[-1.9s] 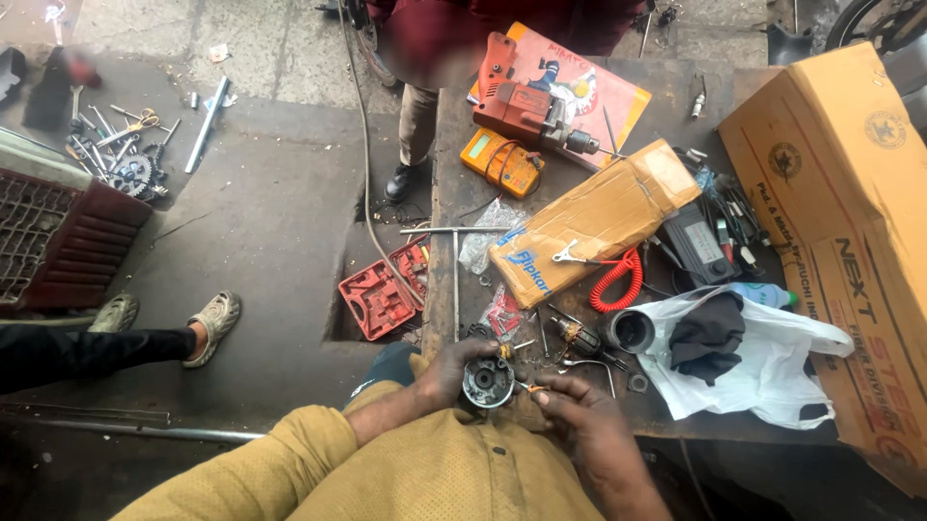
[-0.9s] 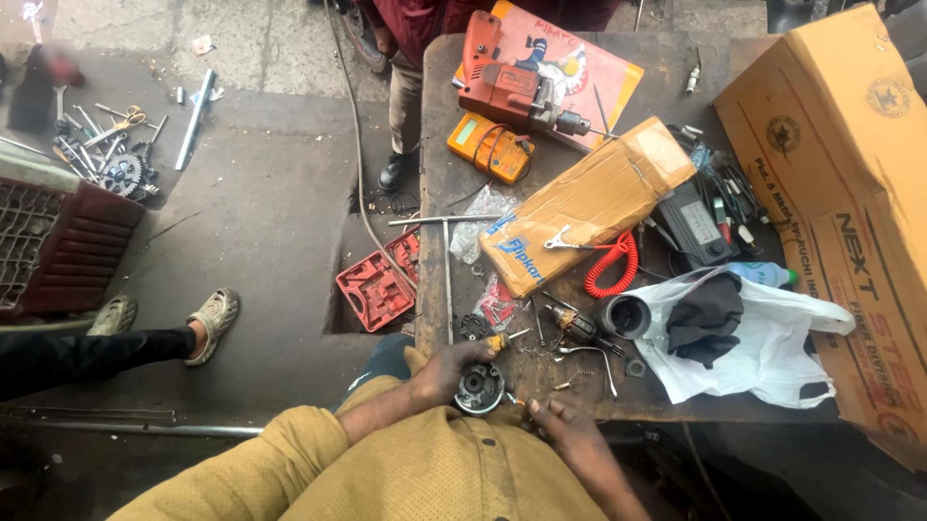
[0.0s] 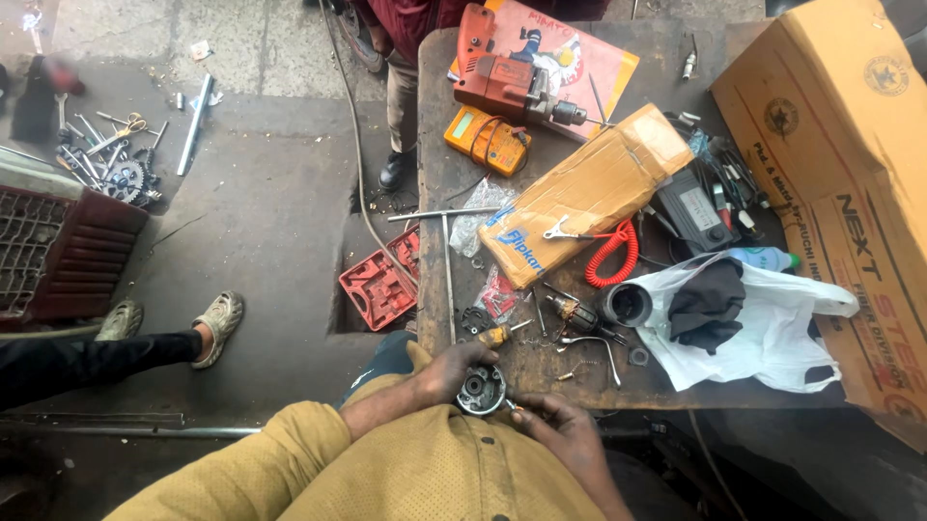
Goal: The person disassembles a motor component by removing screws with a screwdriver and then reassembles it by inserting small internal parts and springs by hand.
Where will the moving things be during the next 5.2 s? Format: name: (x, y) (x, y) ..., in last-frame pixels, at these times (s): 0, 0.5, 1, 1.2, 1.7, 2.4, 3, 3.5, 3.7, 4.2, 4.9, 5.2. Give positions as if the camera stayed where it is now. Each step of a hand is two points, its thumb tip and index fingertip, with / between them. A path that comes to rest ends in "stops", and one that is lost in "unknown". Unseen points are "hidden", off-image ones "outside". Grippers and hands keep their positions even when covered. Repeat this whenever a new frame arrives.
round metal motor end cap: (479, 388) (493, 378) (499, 373) (499, 376) (499, 366) (497, 361) (502, 360) stops
carbon brush with terminal bolt: (513, 407) (528, 391) (527, 379) (518, 372) (511, 365) hidden hidden hidden hidden (527, 360) (518, 364) (519, 364)
left hand: (490, 354)/(499, 373) (494, 338)/(506, 357) (496, 330)/(504, 352) (502, 336)/(507, 354) (508, 350)/(506, 346) (506, 347)/(496, 334) (510, 351)/(501, 334) (515, 359)/(506, 336) (513, 356)/(506, 338) (507, 346)/(503, 339) (507, 354)/(498, 333) (507, 358)/(498, 334)
right hand: (518, 416)/(513, 407) (537, 404)/(531, 400) (541, 387)/(534, 390) (528, 383)/(525, 383) (508, 384)/(517, 380) (508, 376)/(513, 368) (515, 366)/(527, 368) (520, 368)/(538, 355) (523, 364)/(537, 355) (537, 373)/(546, 361) (523, 384)/(527, 369) (519, 386)/(521, 387)

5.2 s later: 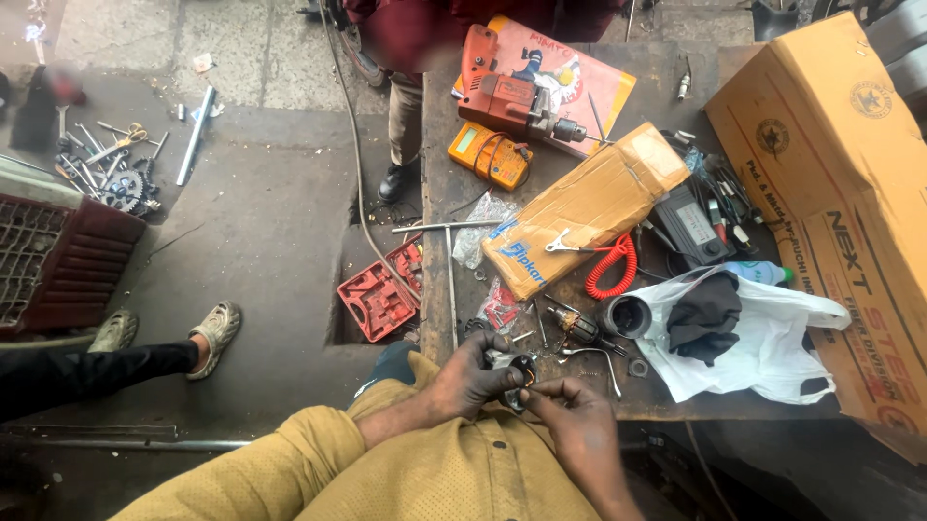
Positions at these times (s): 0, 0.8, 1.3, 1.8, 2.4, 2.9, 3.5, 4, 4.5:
round metal motor end cap: (514, 379) (486, 389) (491, 394) (488, 393) stops
carbon brush with terminal bolt: (527, 376) (513, 383) (519, 394) (517, 391) stops
small brown washer: hidden (555, 390) (559, 400) (559, 401) (551, 399) (552, 397) (545, 394) (533, 390) (527, 382)
left hand: (516, 371)/(505, 346) (490, 354)/(501, 345) (498, 363)/(514, 353) (493, 362)/(511, 351) (491, 361)/(507, 351) (495, 359)/(511, 350) stops
right hand: (527, 398)/(529, 399) (573, 400)/(548, 372) (566, 406)/(545, 385) (575, 405)/(551, 382) (566, 415)/(547, 385) (561, 398)/(545, 390) (552, 396)/(542, 387) (541, 389)/(535, 382) (535, 394)/(527, 380)

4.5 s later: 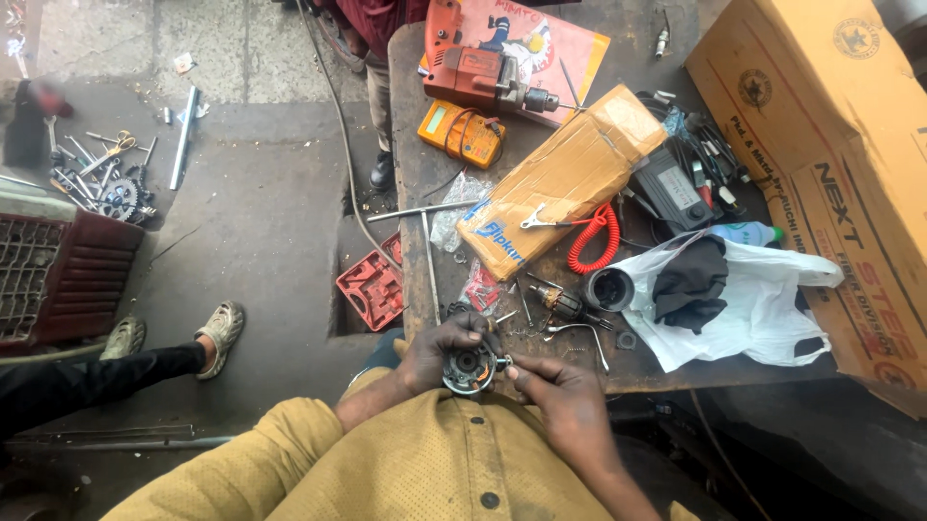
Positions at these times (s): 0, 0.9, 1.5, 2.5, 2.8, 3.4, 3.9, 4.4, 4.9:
small metal washer: hidden (545, 376) (507, 371) (506, 371) (506, 372) (508, 374) (507, 373) hidden hidden
left hand: (472, 334)/(480, 329) (464, 338)/(479, 338) (468, 338)/(489, 333) (473, 341)/(486, 335) (477, 347)/(488, 337) (483, 351)/(491, 340) (481, 378)/(488, 342) (484, 377)/(491, 344) (487, 384)/(489, 354)
right hand: (514, 372)/(508, 359) (540, 382)/(534, 352) (523, 379)/(520, 366) (517, 382)/(511, 363) (519, 386)/(516, 369) (524, 369)/(525, 393) (521, 379)/(516, 367) (520, 366)/(519, 382) (523, 363)/(517, 372)

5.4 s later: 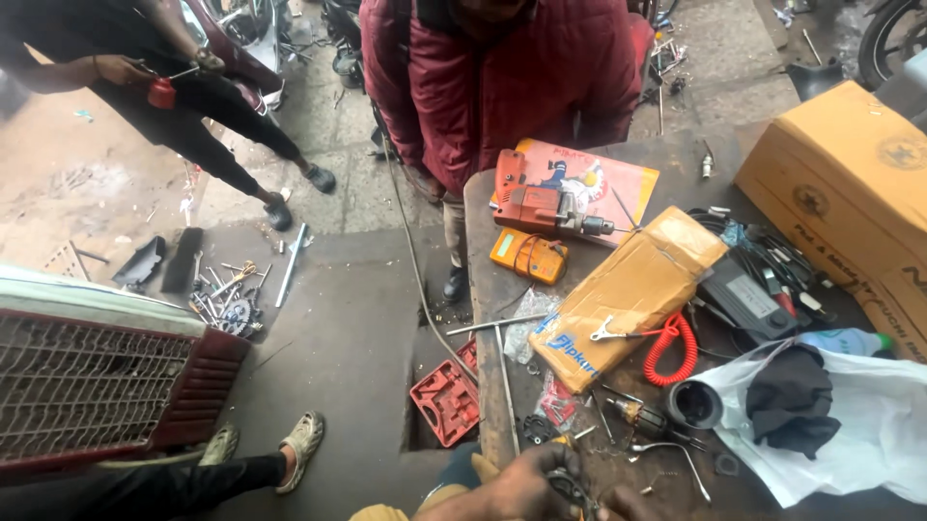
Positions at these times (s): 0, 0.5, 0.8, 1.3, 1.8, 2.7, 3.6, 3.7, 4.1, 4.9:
round metal motor end cap: (571, 496) (566, 462) (582, 404) (578, 417) (582, 427) (595, 449) (592, 463) (588, 457) (593, 452) (578, 428)
left hand: (566, 511)/(573, 474) (579, 472)/(584, 436) (586, 412)/(592, 380) (588, 423)/(591, 390) (588, 430)/(587, 394) (602, 453)/(599, 414) (604, 464)/(602, 427) (604, 466)/(607, 432) (606, 451)/(596, 416) (583, 422)/(574, 399)
right hand: (598, 481)/(590, 481) (614, 445)/(602, 470) (624, 396)/(617, 419) (624, 399)/(618, 414) (617, 417)/(616, 412) (632, 430)/(620, 436) (631, 455)/(622, 457) (626, 457)/(628, 459) (628, 434)/(621, 448) (628, 445)/(622, 434)

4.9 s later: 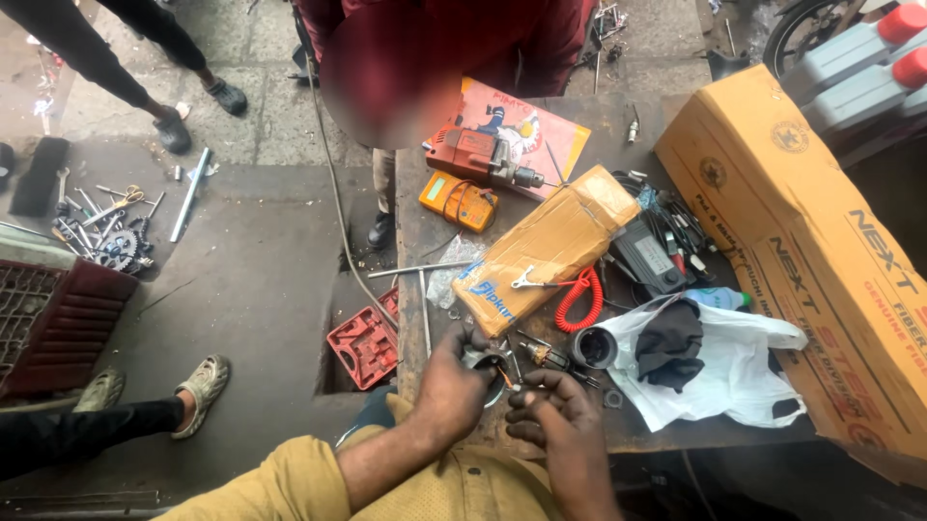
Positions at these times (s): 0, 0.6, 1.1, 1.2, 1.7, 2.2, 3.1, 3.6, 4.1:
left hand: (491, 371)/(485, 349) (499, 372)/(493, 349) (501, 371)/(489, 350) (499, 372)/(489, 352) (494, 377)/(488, 353) (491, 377)/(485, 353) (493, 377)/(489, 354) (492, 355)/(491, 350) (482, 352)/(485, 346)
right hand: (530, 391)/(525, 382) (522, 398)/(524, 387) (543, 379)/(524, 391) (536, 383)/(514, 400) (524, 404)/(525, 387) (533, 385)/(516, 402) (517, 407)/(519, 376) (516, 404)/(518, 387) (522, 408)/(530, 383)

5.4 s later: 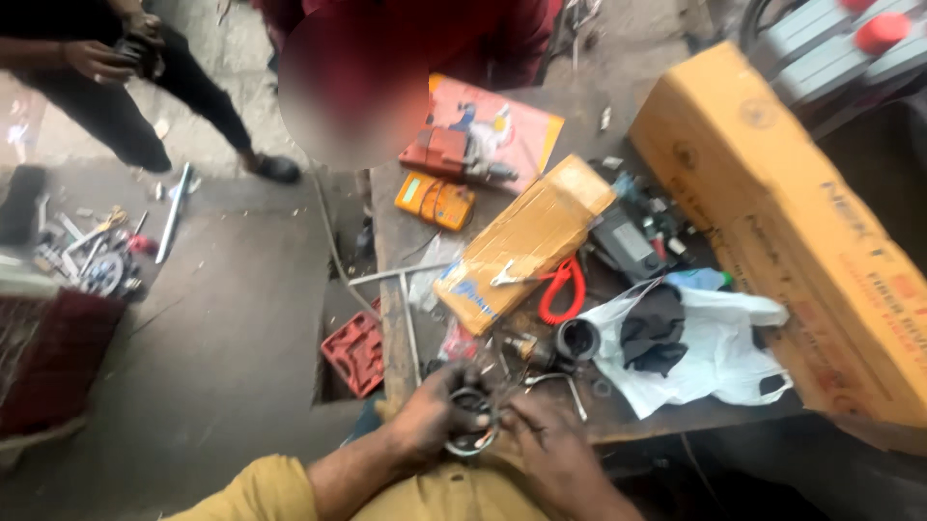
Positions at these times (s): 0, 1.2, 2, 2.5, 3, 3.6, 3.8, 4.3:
round metal motor end cap: (469, 423) (458, 411) (451, 415) (456, 411) (451, 397) (432, 390) (420, 394) (434, 386)
small thin steel spanner: (578, 399) (558, 414) (504, 417) (505, 409) (501, 401) (565, 408) (579, 409) (580, 388)
silver combination spanner: (546, 376) (562, 458) (568, 417) (567, 413) (561, 414) (605, 428) (610, 432) (590, 397)
left hand: (485, 425)/(476, 388) (474, 407)/(469, 379) (449, 402)/(459, 372) (453, 393)/(467, 369) (467, 387)/(455, 357) (449, 376)/(441, 358) (418, 366)/(428, 362) (417, 362)/(434, 349)
right hand: (514, 422)/(507, 406) (567, 424)/(560, 416) (530, 433)/(540, 417) (527, 428)/(537, 414) (516, 417)/(529, 413) (565, 425)/(581, 424) (590, 431)/(596, 425) (598, 417)/(611, 393)

